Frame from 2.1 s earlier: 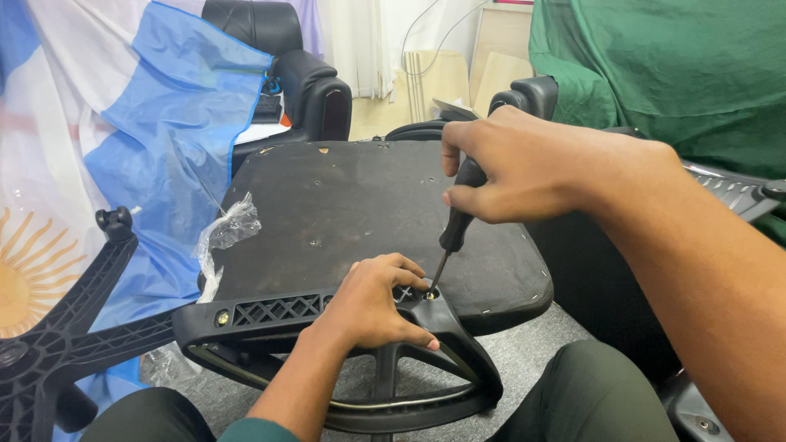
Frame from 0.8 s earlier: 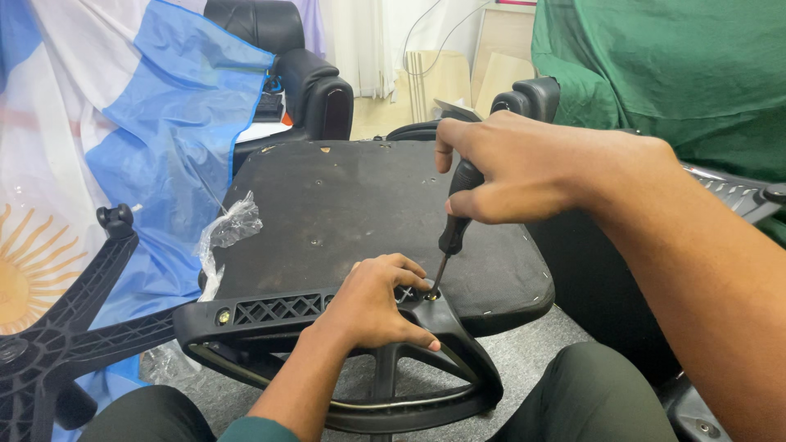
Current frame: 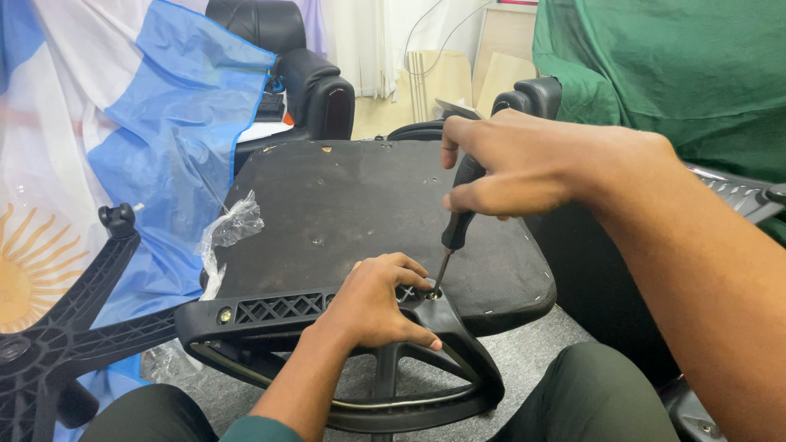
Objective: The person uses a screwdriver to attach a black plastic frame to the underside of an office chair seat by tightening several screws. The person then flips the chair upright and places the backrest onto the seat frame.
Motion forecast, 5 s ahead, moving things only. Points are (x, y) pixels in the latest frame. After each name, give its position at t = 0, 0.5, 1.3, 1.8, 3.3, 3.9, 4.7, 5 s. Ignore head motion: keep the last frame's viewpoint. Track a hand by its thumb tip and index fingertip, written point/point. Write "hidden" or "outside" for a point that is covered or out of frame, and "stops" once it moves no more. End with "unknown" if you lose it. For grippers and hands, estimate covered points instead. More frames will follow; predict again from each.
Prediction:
right hand: (444, 200)/(454, 160) (445, 197)/(462, 168) (444, 189)/(474, 170) (453, 188)/(478, 180) (462, 193)/(471, 167) (461, 208)/(463, 183) (460, 203)/(463, 185) (429, 205)/(445, 181)

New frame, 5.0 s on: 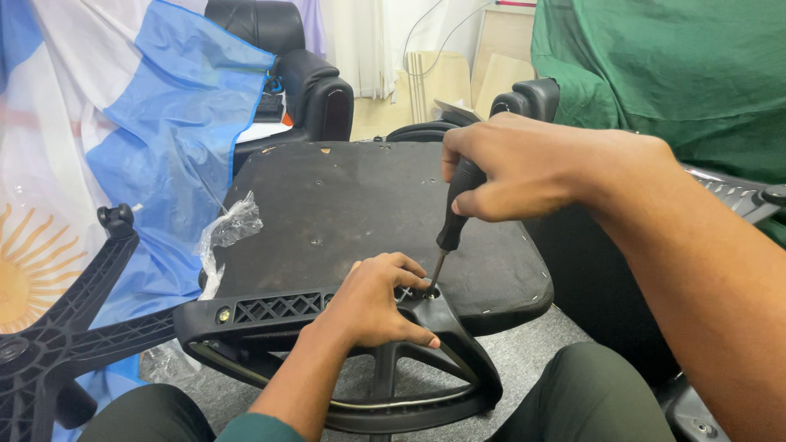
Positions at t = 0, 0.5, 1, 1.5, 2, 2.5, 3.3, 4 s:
black-handled screwdriver: (452, 228) (461, 235) stops
right hand: (429, 205)/(445, 181) (450, 192)/(487, 196) (451, 200)/(469, 182) (464, 195)/(485, 190) (464, 197)/(488, 188) (458, 198)/(502, 201) (470, 191)/(509, 205) (453, 209)/(462, 188)

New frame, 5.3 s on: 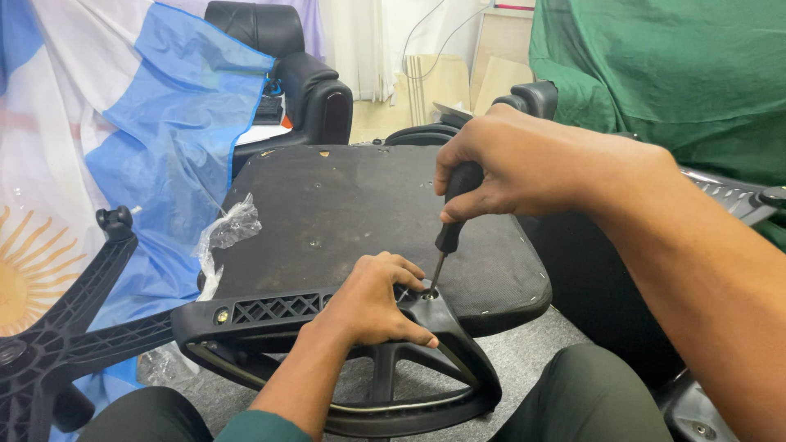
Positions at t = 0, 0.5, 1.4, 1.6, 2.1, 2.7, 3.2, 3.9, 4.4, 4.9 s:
black-handled screwdriver: (450, 233) (461, 233) (443, 230) (445, 231) (456, 230) (456, 235) (463, 230) (507, 236) (547, 307) (523, 303)
black plastic armrest frame: (344, 339) (345, 339) (343, 339) (343, 339) (343, 340) (342, 338) (343, 339) (343, 335) (336, 330) (315, 315)
left hand: (429, 347)/(420, 289) (431, 345)/(421, 289) (429, 346)/(423, 292) (429, 347)/(422, 293) (429, 346)/(423, 294) (426, 348)/(422, 287) (429, 346)/(422, 281) (404, 346)/(402, 275) (371, 340)/(373, 280) (343, 326)/(336, 269)
right hand: (454, 218)/(456, 196) (469, 218)/(471, 193) (435, 224)/(430, 189) (435, 223)/(441, 189) (459, 204)/(477, 174) (449, 212)/(478, 205) (462, 190)/(485, 195) (543, 193)/(543, 211) (495, 241)/(504, 260) (470, 299)/(489, 286)

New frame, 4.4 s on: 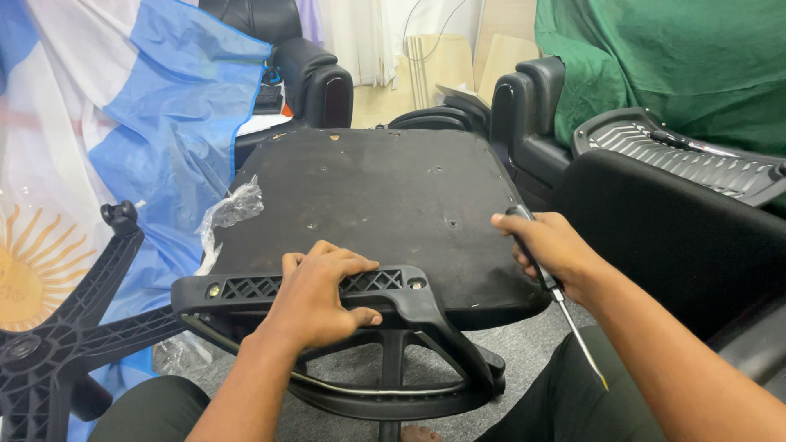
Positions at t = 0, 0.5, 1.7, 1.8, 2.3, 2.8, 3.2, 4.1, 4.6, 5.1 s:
black-handled screwdriver: (554, 289) (529, 285) (489, 320) (485, 318) (513, 256) (588, 256) (629, 266) (581, 320) (572, 307) (541, 295)
black office chair seat: (375, 214) (379, 212) (393, 219) (396, 221) (403, 228) (407, 222) (428, 222) (387, 233) (395, 226) (376, 218)
black plastic armrest frame: (341, 317) (320, 303) (299, 277) (297, 272) (275, 243) (275, 218) (294, 199) (278, 184) (294, 171) (292, 162)
left hand: (376, 326)/(377, 267) (348, 313)/(339, 257) (320, 246)/(257, 241) (348, 255)/(266, 252) (322, 259)/(266, 244) (318, 247)/(261, 259) (331, 233)/(284, 238) (372, 258)/(340, 239) (333, 264)/(266, 253) (306, 245)/(261, 228)
right hand: (500, 224)/(509, 243) (475, 283)/(495, 270) (432, 317)/(457, 290) (430, 317)/(456, 291) (466, 261)/(488, 235) (525, 219)/(557, 208) (570, 243)/(594, 250) (503, 282)/(547, 303) (508, 252)/(537, 272) (482, 238)/(516, 245)

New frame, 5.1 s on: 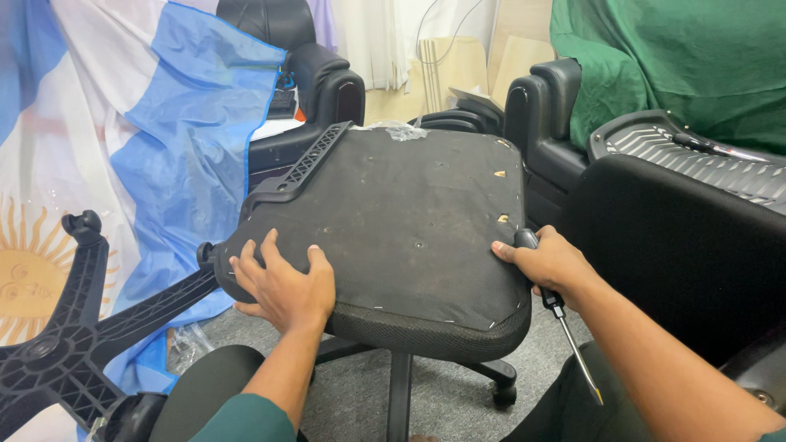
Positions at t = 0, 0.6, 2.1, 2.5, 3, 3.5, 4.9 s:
black-handled screwdriver: (555, 304) (560, 308) (536, 333) (530, 345) (555, 345) (570, 353) (722, 387)
black office chair seat: (387, 227) (393, 226) (432, 218) (441, 220) (441, 223) (439, 218) (432, 235)
black plastic armrest frame: (301, 169) (314, 160) (403, 135) (418, 133) (414, 142) (422, 138) (451, 145)
left hand: (315, 253)/(270, 236) (329, 265)/(242, 275) (367, 257)/(309, 243) (369, 263)/(318, 243) (455, 280)/(425, 229) (469, 318)/(464, 254) (556, 289)/(555, 259)
right hand: (494, 246)/(529, 252) (491, 258)/(524, 270) (498, 265)/(512, 295) (497, 271)/(508, 302) (490, 272)/(516, 293) (495, 283)/(519, 261) (730, 272)/(740, 287)

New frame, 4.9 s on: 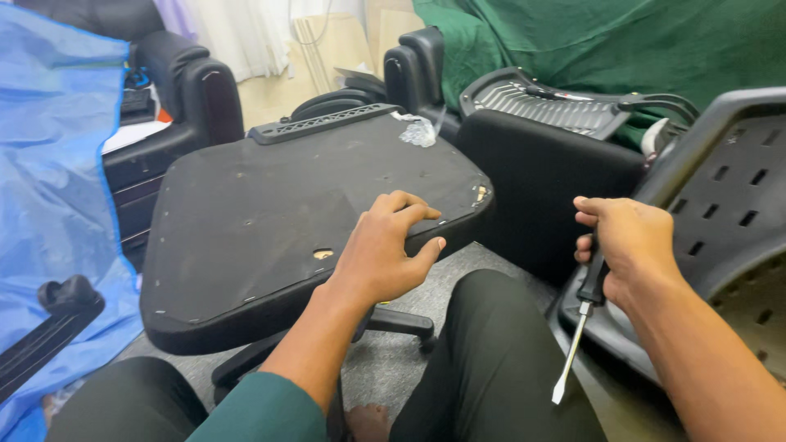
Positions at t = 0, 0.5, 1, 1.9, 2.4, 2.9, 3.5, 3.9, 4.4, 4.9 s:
black-handled screwdriver: (587, 301) (741, 346) (735, 347) (774, 336) outside (759, 322) (648, 305) (585, 265) (586, 254) (589, 226)
black plastic armrest frame: (743, 301) outside outside outside outside (629, 186) (457, 215) (435, 235) (420, 238) (430, 254)
left hand: (439, 245)/(437, 218) (571, 252)/(565, 227) (641, 297)/(602, 294) (666, 271)/(698, 346) (595, 243)/(642, 267) (458, 206)/(463, 179) (341, 296)/(349, 204) (342, 338)/(340, 263) (327, 335)/(318, 285) (344, 346)/(333, 303)
right hand: (581, 201)/(590, 213) (742, 239)/(781, 259) (731, 252)/(756, 267) (774, 213)/outside outside outside/(744, 144) (582, 174)/(558, 210) (563, 138)/(543, 180) (567, 112)/(536, 161) (569, 124)/(553, 143)

